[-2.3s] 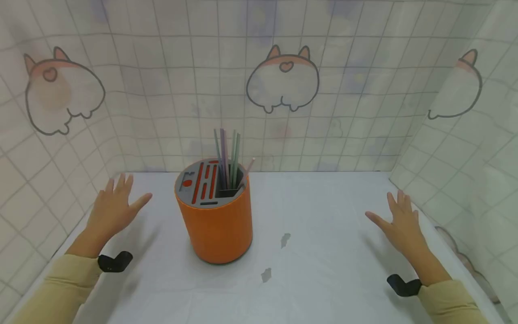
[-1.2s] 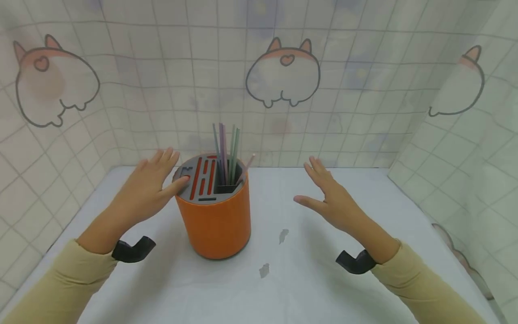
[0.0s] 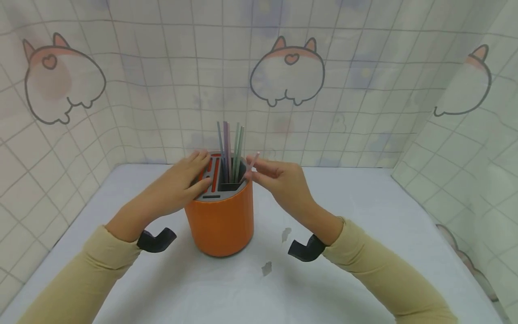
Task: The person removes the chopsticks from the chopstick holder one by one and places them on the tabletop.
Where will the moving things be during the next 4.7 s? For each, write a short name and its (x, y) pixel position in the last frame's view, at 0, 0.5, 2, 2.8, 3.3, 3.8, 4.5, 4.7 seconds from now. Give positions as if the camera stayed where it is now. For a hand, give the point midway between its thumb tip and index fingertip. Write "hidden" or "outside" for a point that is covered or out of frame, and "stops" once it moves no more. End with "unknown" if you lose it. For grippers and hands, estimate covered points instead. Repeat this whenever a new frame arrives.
pink chopstick: (248, 171) (249, 164) (296, 154) (276, 219) (273, 234) (272, 239) stops
right hand: (247, 168) (249, 158) (299, 135) (274, 187) (272, 205) (271, 211) (272, 196) (270, 179)

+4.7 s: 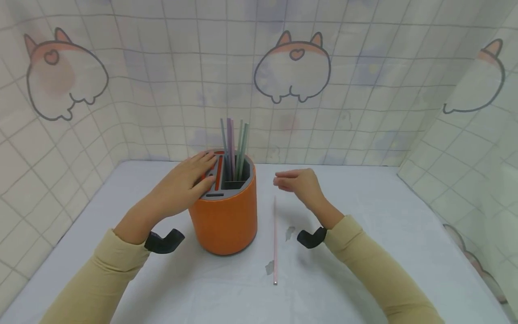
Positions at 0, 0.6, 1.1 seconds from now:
right hand: (273, 177) (250, 148) (244, 145)

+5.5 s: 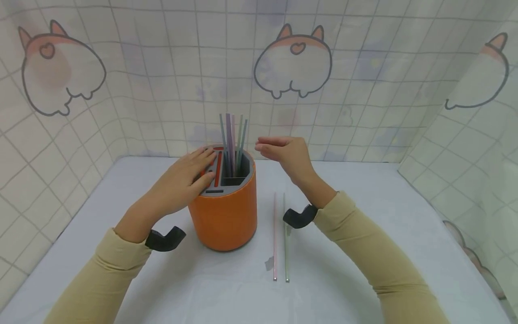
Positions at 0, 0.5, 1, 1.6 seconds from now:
blue chopstick: (242, 147) (242, 147) (244, 140) (267, 109)
right hand: (257, 144) (243, 141) (246, 128) (274, 90)

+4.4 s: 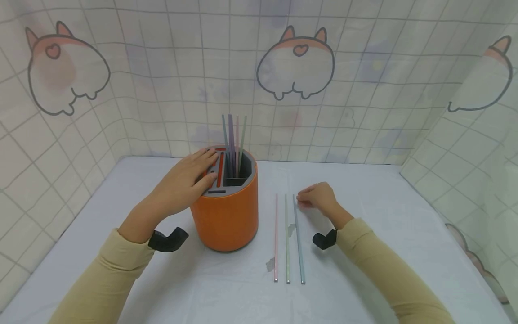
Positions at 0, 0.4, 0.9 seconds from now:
right hand: (295, 194) (272, 156) (246, 139)

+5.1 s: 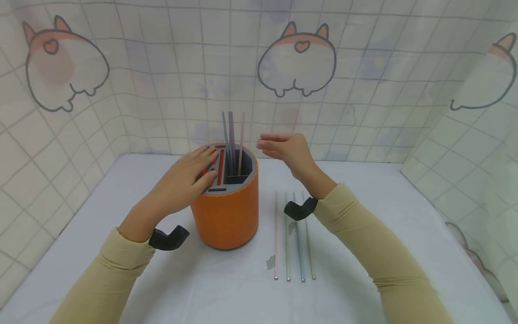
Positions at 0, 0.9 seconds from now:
pink chopstick: (241, 143) (245, 131)
right hand: (258, 142) (245, 115)

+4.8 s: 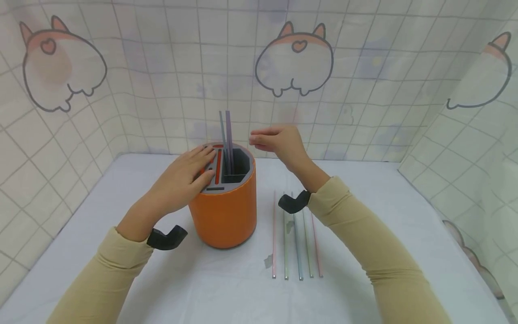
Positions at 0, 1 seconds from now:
purple chopstick: (230, 141) (238, 132)
right hand: (251, 138) (236, 122)

